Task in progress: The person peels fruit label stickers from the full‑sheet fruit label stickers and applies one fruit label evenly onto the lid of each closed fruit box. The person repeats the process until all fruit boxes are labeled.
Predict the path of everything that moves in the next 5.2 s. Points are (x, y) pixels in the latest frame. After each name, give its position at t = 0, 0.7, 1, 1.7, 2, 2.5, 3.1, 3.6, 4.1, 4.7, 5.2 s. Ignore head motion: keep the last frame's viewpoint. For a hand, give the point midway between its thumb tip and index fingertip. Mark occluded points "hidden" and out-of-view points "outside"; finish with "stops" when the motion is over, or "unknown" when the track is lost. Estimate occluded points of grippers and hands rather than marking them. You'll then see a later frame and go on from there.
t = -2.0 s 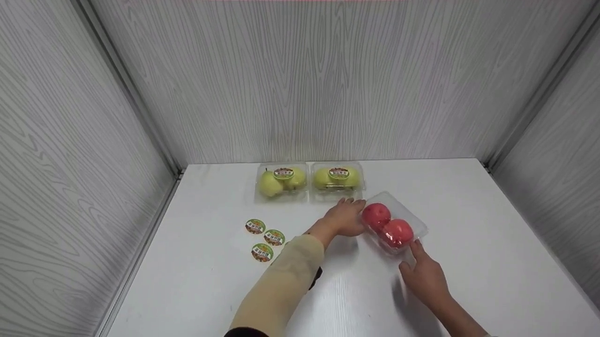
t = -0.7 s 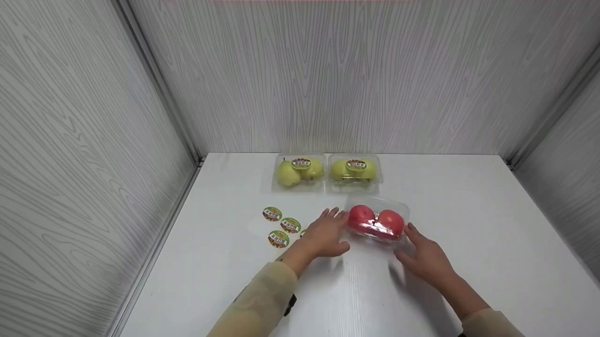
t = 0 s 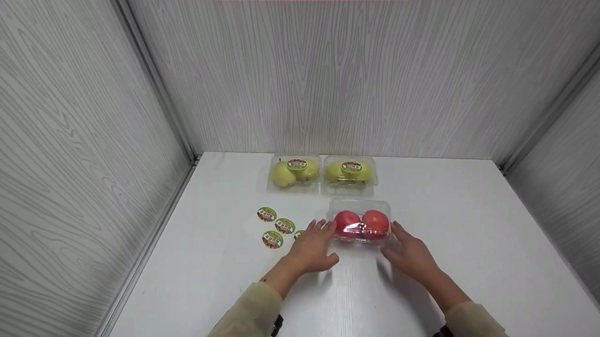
left hand: (331, 233) (331, 234) (330, 232) (329, 230) (328, 227) (327, 225) (285, 212) (261, 218) (253, 219) (256, 224) (256, 225)
right hand: (383, 230) (381, 229) (381, 229) (375, 226) (374, 225) (376, 223) (350, 233) (307, 259) (298, 258) (303, 263) (303, 263)

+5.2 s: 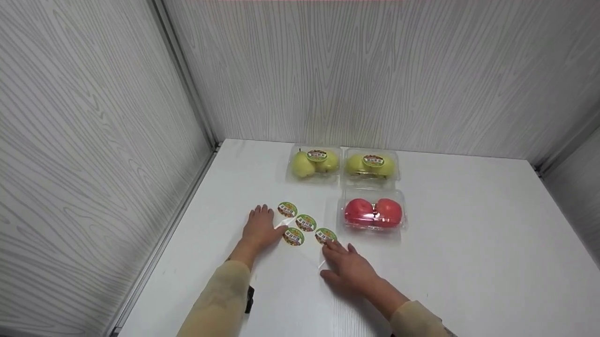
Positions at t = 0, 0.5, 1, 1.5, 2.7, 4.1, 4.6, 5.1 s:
white sheet of fruit label stickers: (299, 231) (299, 231) (301, 232) (302, 230) (303, 230) (306, 232) (312, 237) (317, 238)
oval fruit label sticker: (287, 209) (287, 209) (289, 207) (291, 201) (293, 204) (296, 204) (300, 207) (306, 205)
left hand: (274, 214) (276, 214) (278, 213) (278, 202) (274, 194) (276, 198) (280, 199) (289, 195)
right hand: (319, 255) (320, 255) (319, 255) (319, 254) (320, 255) (320, 254) (318, 248) (319, 225)

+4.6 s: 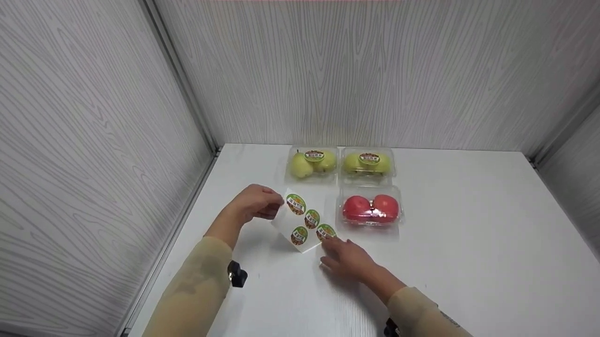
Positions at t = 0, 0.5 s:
right hand: (318, 245) (318, 222)

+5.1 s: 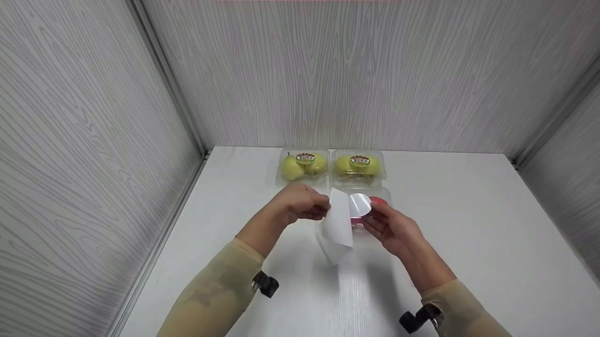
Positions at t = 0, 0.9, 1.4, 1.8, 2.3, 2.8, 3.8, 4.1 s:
white sheet of fruit label stickers: (336, 227) (341, 235) (340, 233) (315, 234) (300, 238) (292, 234) (286, 234) (286, 234)
oval fruit label sticker: (359, 205) (379, 198) (384, 198) (380, 199) stops
left hand: (325, 203) (338, 201) (327, 200) (283, 209) (262, 214) (250, 216) (243, 201) (275, 180)
right hand: (366, 199) (386, 198) stops

